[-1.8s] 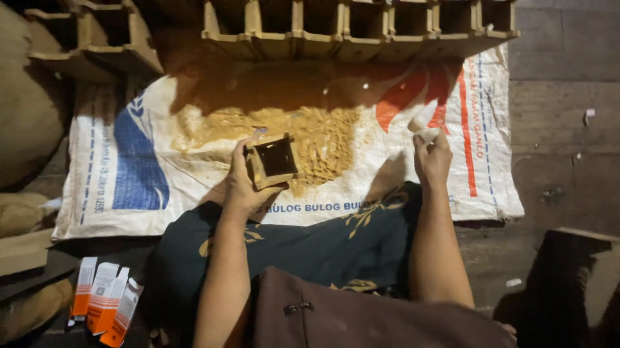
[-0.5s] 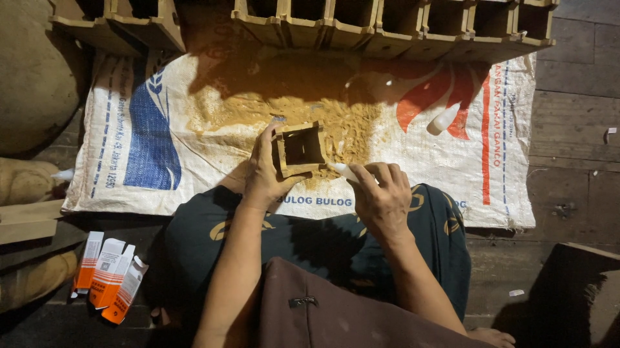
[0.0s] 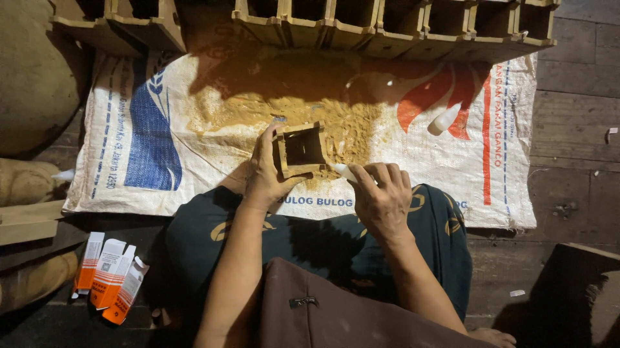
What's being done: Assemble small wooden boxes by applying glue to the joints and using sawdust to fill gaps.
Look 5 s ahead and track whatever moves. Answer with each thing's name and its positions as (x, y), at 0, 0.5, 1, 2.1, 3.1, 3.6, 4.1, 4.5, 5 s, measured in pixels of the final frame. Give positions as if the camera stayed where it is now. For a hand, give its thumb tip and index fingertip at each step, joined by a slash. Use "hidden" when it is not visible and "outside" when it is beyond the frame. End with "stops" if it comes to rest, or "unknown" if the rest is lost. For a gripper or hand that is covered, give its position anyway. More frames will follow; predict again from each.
small wooden box: (300, 150) (301, 150) (301, 151) (313, 152) (312, 151) (312, 152) (314, 159) (314, 161) (318, 164)
white glue bottle: (350, 173) (350, 173) (361, 162) (354, 142) (352, 141) (353, 142) (330, 149) (326, 147) (340, 150)
left hand: (314, 177)/(279, 124) (313, 177)/(280, 124) (316, 175)/(282, 120) (320, 180)/(285, 126) (319, 180)/(285, 127) (319, 181)/(286, 128) (328, 188)/(295, 133) (330, 186)/(300, 134) (331, 190)/(301, 138)
right hand: (350, 174)/(351, 167) (350, 174)/(355, 168) (356, 163)/(362, 154) (350, 145)/(358, 137) (352, 143)/(357, 137) (355, 143)/(359, 137) (339, 153)/(335, 144) (340, 155)/(331, 141) (346, 153)/(345, 144)

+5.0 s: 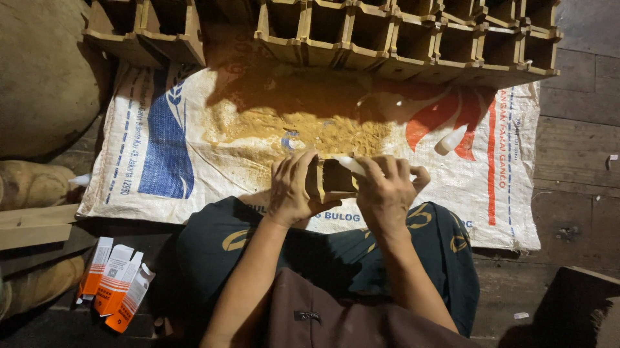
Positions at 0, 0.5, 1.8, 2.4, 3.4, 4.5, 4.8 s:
small wooden box: (331, 179) (322, 166) (301, 154) (305, 174) (320, 203) (317, 207) (318, 197)
white glue bottle: (354, 166) (347, 179) (376, 169) (371, 171) (364, 169) (367, 168) (409, 156)
left hand: (343, 205)/(316, 153) (329, 191)/(302, 144) (318, 178)/(283, 131) (268, 151)/(294, 147) (312, 162)/(329, 179) (304, 170)/(322, 181) (303, 159)/(326, 171)
right hand: (360, 169)/(360, 161) (344, 180)/(352, 170) (372, 175)/(377, 167) (358, 176)/(366, 164) (364, 170)/(364, 164) (372, 165)/(369, 163) (398, 156)/(410, 149)

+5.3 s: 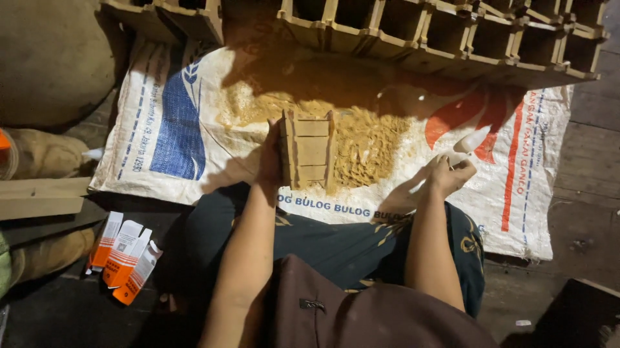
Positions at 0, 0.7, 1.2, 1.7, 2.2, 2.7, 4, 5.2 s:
small wooden box: (309, 150) (299, 111) (275, 111) (283, 110) (293, 110) (290, 110) (279, 108) (294, 108)
left hand: (274, 118)/(296, 118) (256, 120)/(271, 112) (235, 121)/(248, 100) (241, 116)/(253, 98) (238, 117)/(259, 96) (243, 115)/(259, 92) (240, 115)/(255, 96) (247, 110)/(260, 92)
right hand: (443, 157)/(463, 160) (438, 157)/(458, 157) (430, 156)/(466, 152) (344, 140)/(345, 128) (330, 140)/(335, 129) (331, 144)/(339, 128) (315, 151)/(326, 133) (325, 144)/(334, 132)

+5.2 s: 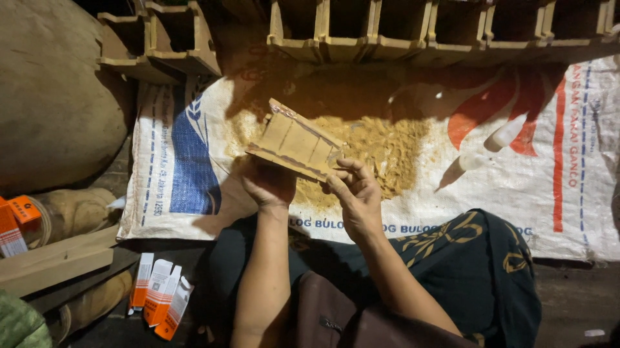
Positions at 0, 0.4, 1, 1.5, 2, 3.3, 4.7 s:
small wooden box: (295, 143) (294, 140) (309, 148) (285, 124) (231, 34) (242, 29) (242, 29)
left hand: (248, 155)/(259, 133) (300, 166)/(258, 134) (323, 174)/(281, 125) (230, 158)/(204, 129) (208, 152)/(216, 137) (240, 150)/(246, 138) (239, 144)/(241, 134)
right hand: (333, 177)/(341, 161) (367, 164)/(370, 151) (333, 170)/(318, 163) (295, 139)/(292, 147) (232, 60)/(232, 52) outside outside

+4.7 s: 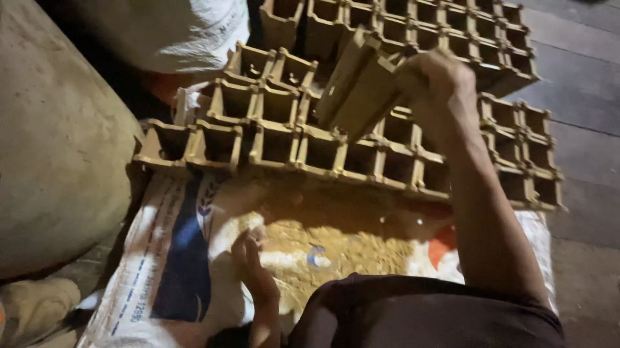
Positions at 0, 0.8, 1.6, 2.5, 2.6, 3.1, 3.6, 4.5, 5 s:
small wooden box: (360, 85) (318, 254) (336, 252) (339, 260) (341, 260) (337, 261) (349, 261) (318, 259) (343, 262)
left hand: (250, 242)/(249, 231) (334, 260)/(291, 239) (335, 257)/(311, 239) (337, 261)/(310, 250) (337, 257)/(315, 249) (332, 265)/(308, 249) (341, 289)/(326, 252) (322, 252)/(288, 244) (319, 269)/(310, 252)
right hand: (405, 75)/(402, 80) (371, 268)/(375, 254) (382, 260)/(382, 257) (377, 259)/(375, 248) (369, 264)/(371, 255) (385, 261)/(384, 259) (376, 265)/(376, 260) (370, 277)/(363, 273) (366, 267)/(368, 271)

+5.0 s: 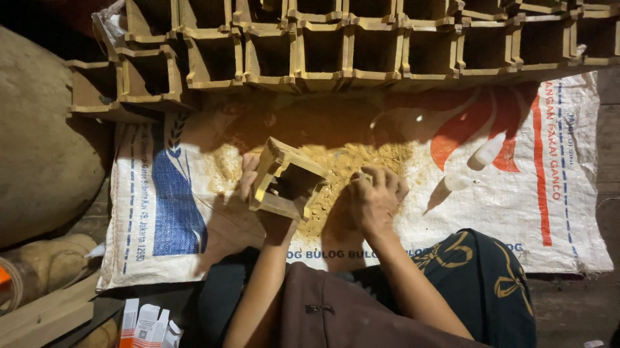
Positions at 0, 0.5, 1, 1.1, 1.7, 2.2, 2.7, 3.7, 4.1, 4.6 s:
left hand: (265, 192)/(256, 176) (269, 200)/(267, 180) (295, 178)/(256, 180) (300, 179)/(256, 178) (299, 179)/(257, 176) (319, 194)/(267, 174) (320, 186)/(268, 174) (289, 179)/(265, 172) (310, 180)/(269, 174) (269, 193)/(270, 173)
right hand: (355, 180)/(357, 184) (344, 175)/(345, 178) (342, 193)/(331, 188) (347, 189)/(334, 177) (355, 181)/(356, 181) (352, 173)/(353, 175) (353, 176)/(341, 169) (355, 172)/(357, 173) (343, 175)/(340, 174) (335, 193)/(329, 181)

